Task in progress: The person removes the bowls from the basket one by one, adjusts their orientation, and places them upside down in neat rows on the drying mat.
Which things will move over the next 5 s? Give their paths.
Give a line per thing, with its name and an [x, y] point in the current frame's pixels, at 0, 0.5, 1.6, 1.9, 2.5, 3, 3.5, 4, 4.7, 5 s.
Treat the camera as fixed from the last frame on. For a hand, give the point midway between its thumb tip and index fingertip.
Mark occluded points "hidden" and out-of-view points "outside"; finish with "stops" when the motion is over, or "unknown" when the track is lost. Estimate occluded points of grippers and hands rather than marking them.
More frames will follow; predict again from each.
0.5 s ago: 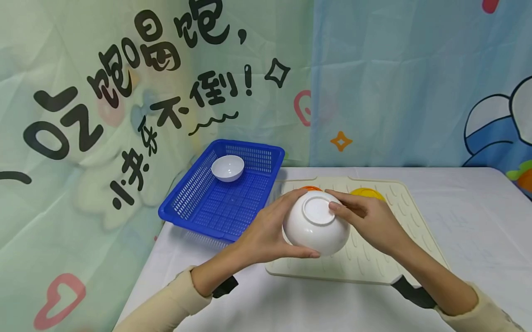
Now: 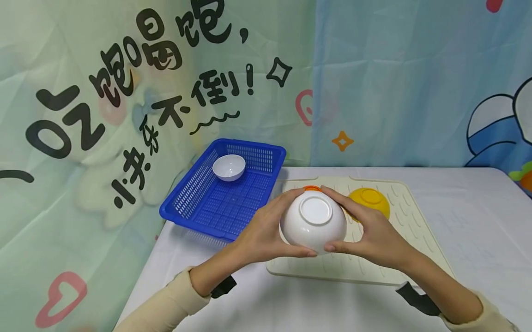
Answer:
white bowl: [313, 222] [326, 224] [390, 238] [389, 246] [387, 250] [385, 250] [385, 250] [383, 251] stops
left hand: [326, 218] [338, 220] [395, 230] [393, 237] [389, 242] [388, 242] [388, 242] [389, 215] [255, 132] [239, 155]
right hand: [337, 215] [348, 216] [404, 224] [400, 231] [398, 238] stops

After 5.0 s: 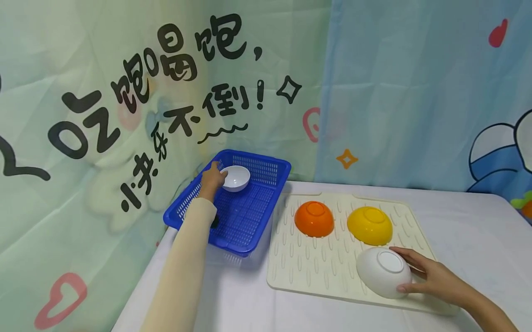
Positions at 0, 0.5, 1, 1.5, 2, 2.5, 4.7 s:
white bowl: [235, 178] [237, 178] [238, 179] [236, 181] [240, 167] [288, 178] [349, 237]
right hand: [401, 259] [402, 260] [401, 259] [401, 259] [402, 252] [376, 213] unknown

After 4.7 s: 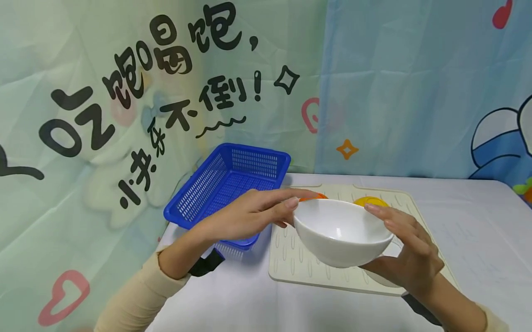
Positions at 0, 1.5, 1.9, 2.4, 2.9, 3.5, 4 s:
white bowl: [343, 232] [330, 262] [329, 263] [325, 257] [323, 257] [322, 249] [319, 253]
left hand: [322, 198] [334, 253] [333, 255] [329, 252] [327, 252] [329, 244] [326, 246]

